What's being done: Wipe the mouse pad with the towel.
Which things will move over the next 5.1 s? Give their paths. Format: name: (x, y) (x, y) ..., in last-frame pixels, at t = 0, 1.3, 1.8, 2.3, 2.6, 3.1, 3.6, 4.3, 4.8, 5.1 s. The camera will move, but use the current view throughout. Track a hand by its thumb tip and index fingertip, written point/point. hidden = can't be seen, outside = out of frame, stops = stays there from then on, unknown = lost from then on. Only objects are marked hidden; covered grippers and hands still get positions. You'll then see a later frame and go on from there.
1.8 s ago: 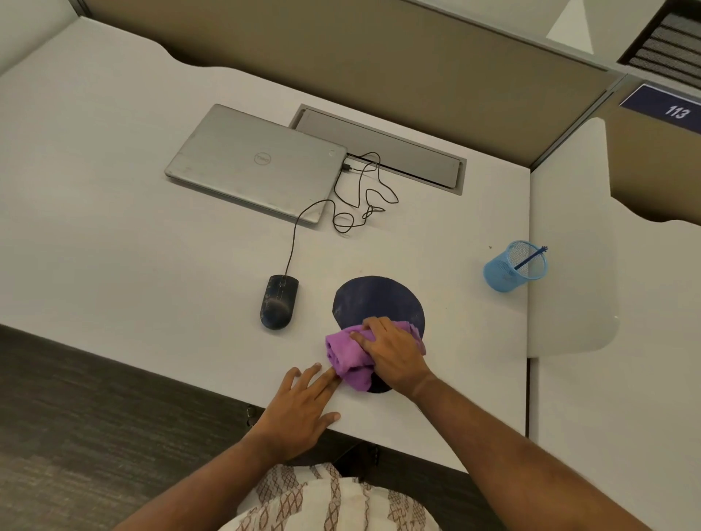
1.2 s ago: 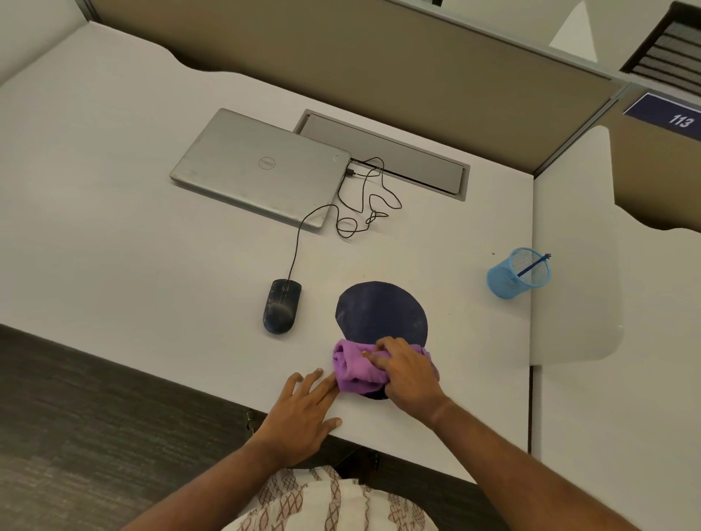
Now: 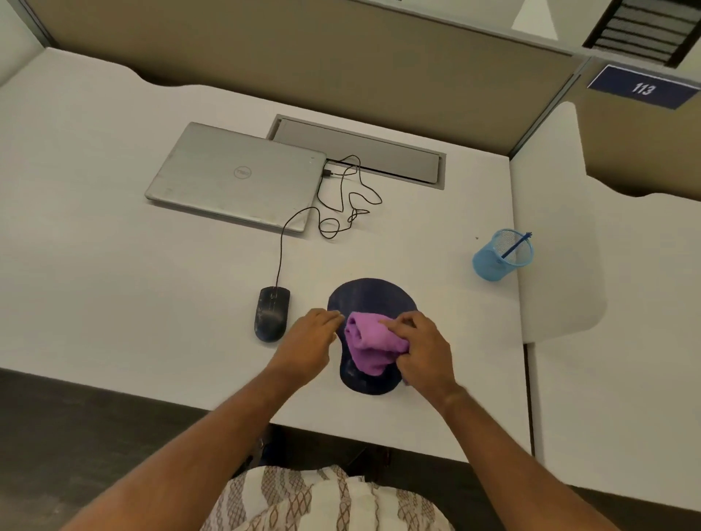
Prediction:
purple towel: (373, 343) (357, 382) (357, 396) (355, 397) (353, 399) (364, 403) (363, 388) (346, 391) (379, 415) (353, 391)
left hand: (330, 337)/(342, 314) (350, 336)/(342, 321) (351, 335)/(341, 317) (350, 336)/(343, 316) (348, 336)/(353, 300) (343, 337)/(350, 305) stops
right hand: (396, 348)/(389, 324) (360, 401)/(367, 367) (352, 430)/(354, 377) (344, 438)/(349, 380) (346, 437)/(349, 382) (358, 423)/(361, 379) (368, 424)/(359, 376) (347, 413)/(341, 373) (380, 442)/(371, 392) (358, 402)/(352, 368)

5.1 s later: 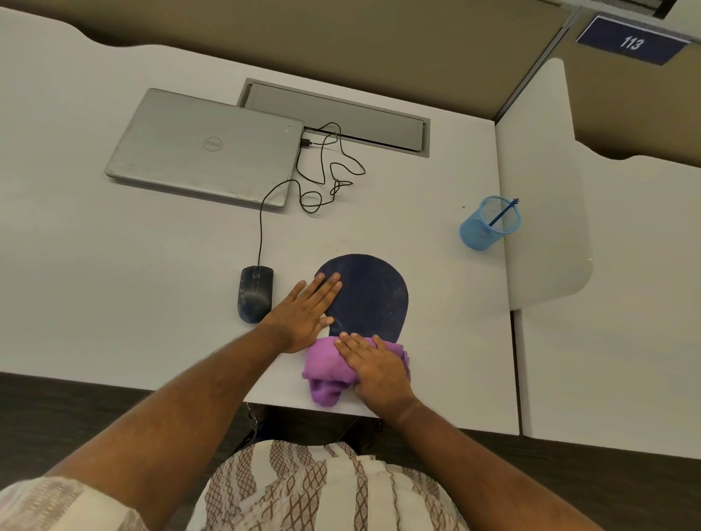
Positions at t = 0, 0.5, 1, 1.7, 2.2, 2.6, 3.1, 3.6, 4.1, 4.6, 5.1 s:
purple towel: (344, 367) (367, 380) (361, 345) (336, 335) (315, 294) (343, 303) (330, 334) (303, 280) (343, 327) (310, 273) (347, 328)
left hand: (331, 314)/(336, 281) (329, 313)/(335, 280) (333, 364)/(317, 371) (337, 349)/(319, 353) (338, 352)/(313, 373) (339, 399)/(333, 358) stops
right hand: (349, 378)/(342, 344) (368, 396)/(363, 363) (377, 341)/(369, 326) (351, 338)/(348, 334) (336, 296)/(332, 294) (371, 306)/(357, 299) (355, 334)/(337, 321) (327, 279)/(316, 272) (368, 327)/(347, 315) (335, 271)/(324, 263) (367, 331)/(350, 315)

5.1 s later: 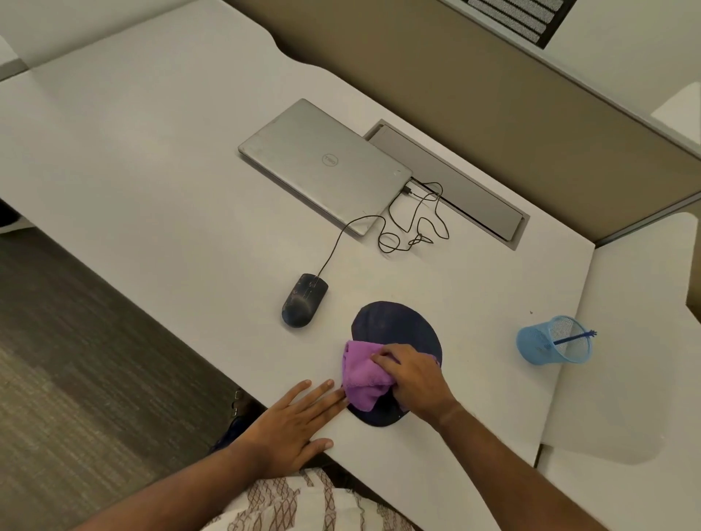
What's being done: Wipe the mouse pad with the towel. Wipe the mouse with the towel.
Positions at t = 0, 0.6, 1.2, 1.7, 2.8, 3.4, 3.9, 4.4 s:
purple towel: (369, 373) (374, 305) (365, 379) (386, 423) (390, 459) (363, 401) (388, 459) (354, 356)
left hand: (331, 440)/(342, 396) (334, 439)/(347, 396) (331, 442)/(341, 400) (335, 435)/(348, 391) (329, 368)/(359, 353) (324, 361)/(361, 347) (326, 358)/(363, 344) (291, 327)/(269, 308)
right hand: (387, 387)/(378, 362) (395, 330)/(386, 306) (369, 383)/(365, 367) (387, 433)/(385, 406) (392, 473)/(383, 435) (352, 422)/(358, 382) (381, 483)/(376, 437) (363, 363)/(370, 325)

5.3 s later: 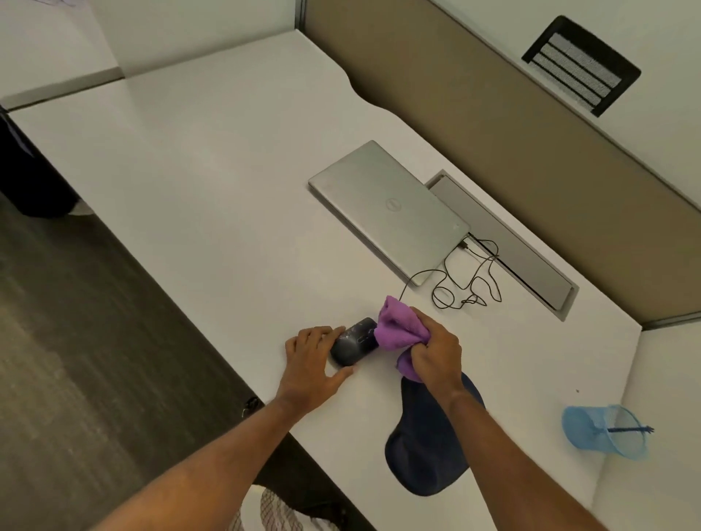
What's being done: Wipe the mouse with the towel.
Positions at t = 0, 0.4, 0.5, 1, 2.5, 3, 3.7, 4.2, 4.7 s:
purple towel: (400, 328) (360, 338) (354, 345) (362, 333) (400, 297) (364, 343) (364, 354) (361, 375) (410, 340)
left hand: (356, 368)/(339, 330) (351, 365)/(335, 331) (347, 365)/(333, 331) (354, 366)/(335, 336) (353, 369)/(334, 339) (355, 370)/(331, 339) (360, 378)/(337, 315) (356, 384)/(344, 327) (382, 364)/(358, 314)
right hand: (417, 350)/(406, 310) (383, 362)/(365, 315) (378, 367)/(358, 320) (381, 349)/(363, 321) (409, 320)/(399, 303) (375, 354)/(373, 320) (371, 370)/(376, 331) (359, 385)/(354, 359) (419, 364)/(422, 337)

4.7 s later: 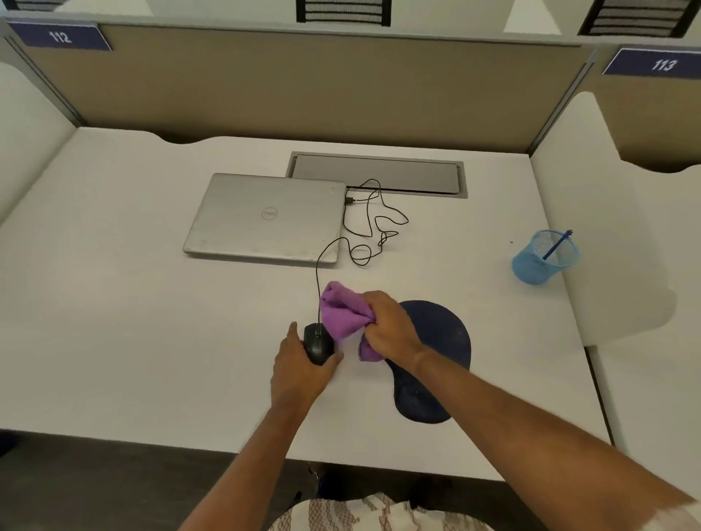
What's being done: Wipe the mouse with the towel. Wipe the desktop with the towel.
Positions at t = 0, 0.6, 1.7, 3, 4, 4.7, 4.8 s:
purple towel: (347, 314) (348, 348) (328, 418) (528, 507) (423, 336) (519, 423) (541, 450)
black wired mouse: (318, 344) (315, 344) (288, 328) (283, 336) stops
left hand: (338, 351)/(296, 327) (340, 360)/(294, 323) (302, 346)/(261, 306) (367, 376)/(362, 343) (393, 375)/(382, 343) (404, 370)/(387, 346) (407, 370)/(390, 344)
right hand: (367, 327)/(355, 305) (362, 343)/(350, 341) (326, 434)/(309, 404) (518, 528)/(498, 476) (422, 342)/(405, 320) (520, 439)/(501, 402) (537, 464)/(518, 423)

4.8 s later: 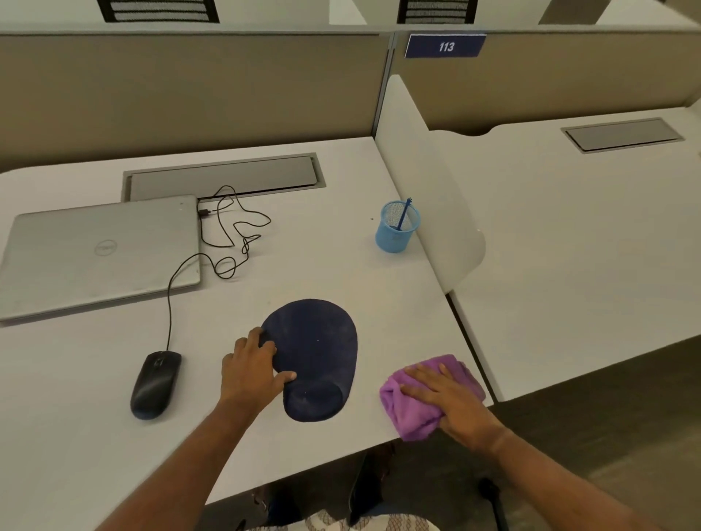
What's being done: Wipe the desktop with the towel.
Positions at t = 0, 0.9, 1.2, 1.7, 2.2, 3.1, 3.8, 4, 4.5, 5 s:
purple towel: (424, 396) (420, 334) (413, 333) (354, 298) (324, 331) (461, 437) (249, 353) (293, 374) (244, 344) (307, 413)
dark blue mouse pad: (313, 357) (318, 355) (313, 355) (266, 347) stops
left hand: (295, 370)/(274, 349) (300, 352)/(273, 323) (277, 330)/(263, 312) (213, 326)/(212, 313) (204, 333)/(204, 318) (202, 332)/(204, 319) (203, 336)/(205, 325) (197, 337)/(204, 325) (201, 335)/(203, 326) (204, 335)/(204, 327)
right hand: (424, 410)/(401, 381) (436, 338)/(422, 309) (426, 337)/(415, 309) (366, 300)/(350, 279) (325, 346)/(315, 320) (461, 453)/(438, 407) (245, 362)/(231, 343) (294, 385)/(277, 370) (257, 356)/(234, 334) (319, 433)/(280, 422)

